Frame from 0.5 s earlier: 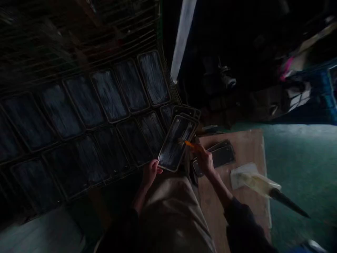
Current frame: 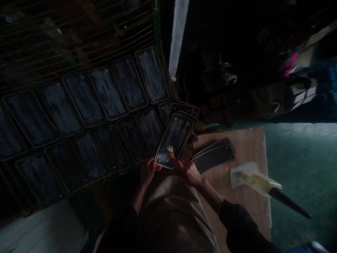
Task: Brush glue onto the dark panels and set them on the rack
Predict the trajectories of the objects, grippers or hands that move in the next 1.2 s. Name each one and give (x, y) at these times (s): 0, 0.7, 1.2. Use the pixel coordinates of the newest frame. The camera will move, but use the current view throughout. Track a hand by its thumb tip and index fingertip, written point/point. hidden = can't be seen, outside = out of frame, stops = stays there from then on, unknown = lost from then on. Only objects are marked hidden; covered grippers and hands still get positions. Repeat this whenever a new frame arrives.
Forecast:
orange-handled glue brush: (173, 157) (177, 170) (185, 150)
right hand: (177, 167)/(172, 163) (186, 176)/(181, 172) (193, 156)/(188, 151)

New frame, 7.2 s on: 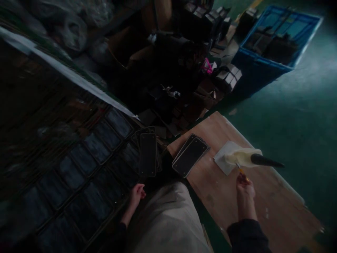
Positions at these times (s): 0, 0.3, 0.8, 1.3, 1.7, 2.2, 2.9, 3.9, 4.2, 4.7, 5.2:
orange-handled glue brush: (242, 172) (232, 172) (158, 161) (131, 144) (132, 165) (143, 154) (141, 146) (133, 169) (140, 146) (138, 169) (133, 158)
left hand: (144, 187)/(143, 186) (137, 181)/(139, 184) (132, 181)/(132, 181) (135, 173)/(136, 174) stops
right hand: (247, 175)/(245, 176) (238, 177)/(236, 176) (162, 165)/(165, 161) (133, 149)/(133, 146) (134, 171)/(132, 169) (146, 158)/(146, 155) (144, 153)/(143, 150) (138, 170)/(137, 168) (143, 150)/(142, 146) (140, 174)/(139, 173) (137, 163)/(135, 160)

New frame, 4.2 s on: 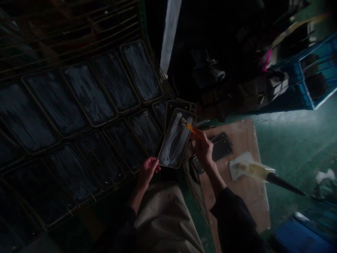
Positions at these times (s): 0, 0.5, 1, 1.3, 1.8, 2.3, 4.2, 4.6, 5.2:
orange-handled glue brush: (190, 128) (177, 160) (177, 142) (166, 163) (191, 152) (193, 133) hidden hidden (174, 151)
dark rectangular panel: (177, 138) (177, 138) (178, 137) (177, 137) (177, 136) (176, 138) hidden (21, 209) (26, 206)
right hand: (196, 137)/(193, 130) (184, 169)/(178, 165) (184, 153)/(179, 146) (174, 172)/(169, 166) (196, 165)/(193, 159) (199, 144)/(195, 138) unknown

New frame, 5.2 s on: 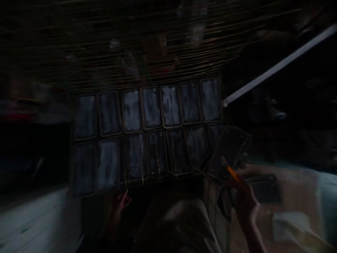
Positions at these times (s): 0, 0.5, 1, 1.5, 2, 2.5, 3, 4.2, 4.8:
orange-handled glue brush: (232, 173) (255, 149) (253, 146) (238, 182) (239, 155) (241, 142) (230, 178) (249, 144) (241, 184)
left hand: (139, 187)/(136, 191) (211, 173)/(209, 171) (214, 171)/(211, 170) (215, 170)/(213, 170) (216, 171)/(213, 170) (216, 170)/(212, 170) (214, 170)/(213, 170) (216, 170)/(213, 170) (216, 171)/(213, 170)
right hand: (239, 188)/(240, 179) (258, 161)/(254, 152) (253, 157)/(250, 150) (242, 196)/(236, 187) (247, 161)/(241, 156) (243, 152)/(238, 145) (242, 185)/(234, 180) (252, 155)/(247, 148) (252, 193)/(244, 187)

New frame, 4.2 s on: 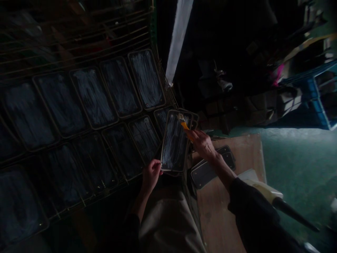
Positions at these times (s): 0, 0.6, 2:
orange-handled glue brush: (185, 126) (180, 175) (194, 146)
right hand: (189, 138)/(184, 132) (190, 181)/(184, 177) (199, 156)/(196, 149)

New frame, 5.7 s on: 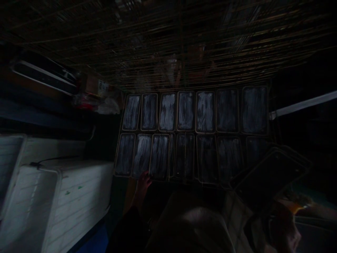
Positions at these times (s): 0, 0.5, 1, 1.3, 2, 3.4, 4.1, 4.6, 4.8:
orange-handled glue brush: (295, 207) (280, 199) (264, 190) (175, 152) (163, 140) outside outside outside outside
dark rectangular panel: (160, 156) (161, 156) (162, 157) (158, 156) (157, 154) (198, 161) hidden hidden hidden
left hand: (150, 177)/(148, 172) (154, 176)/(151, 177) stops

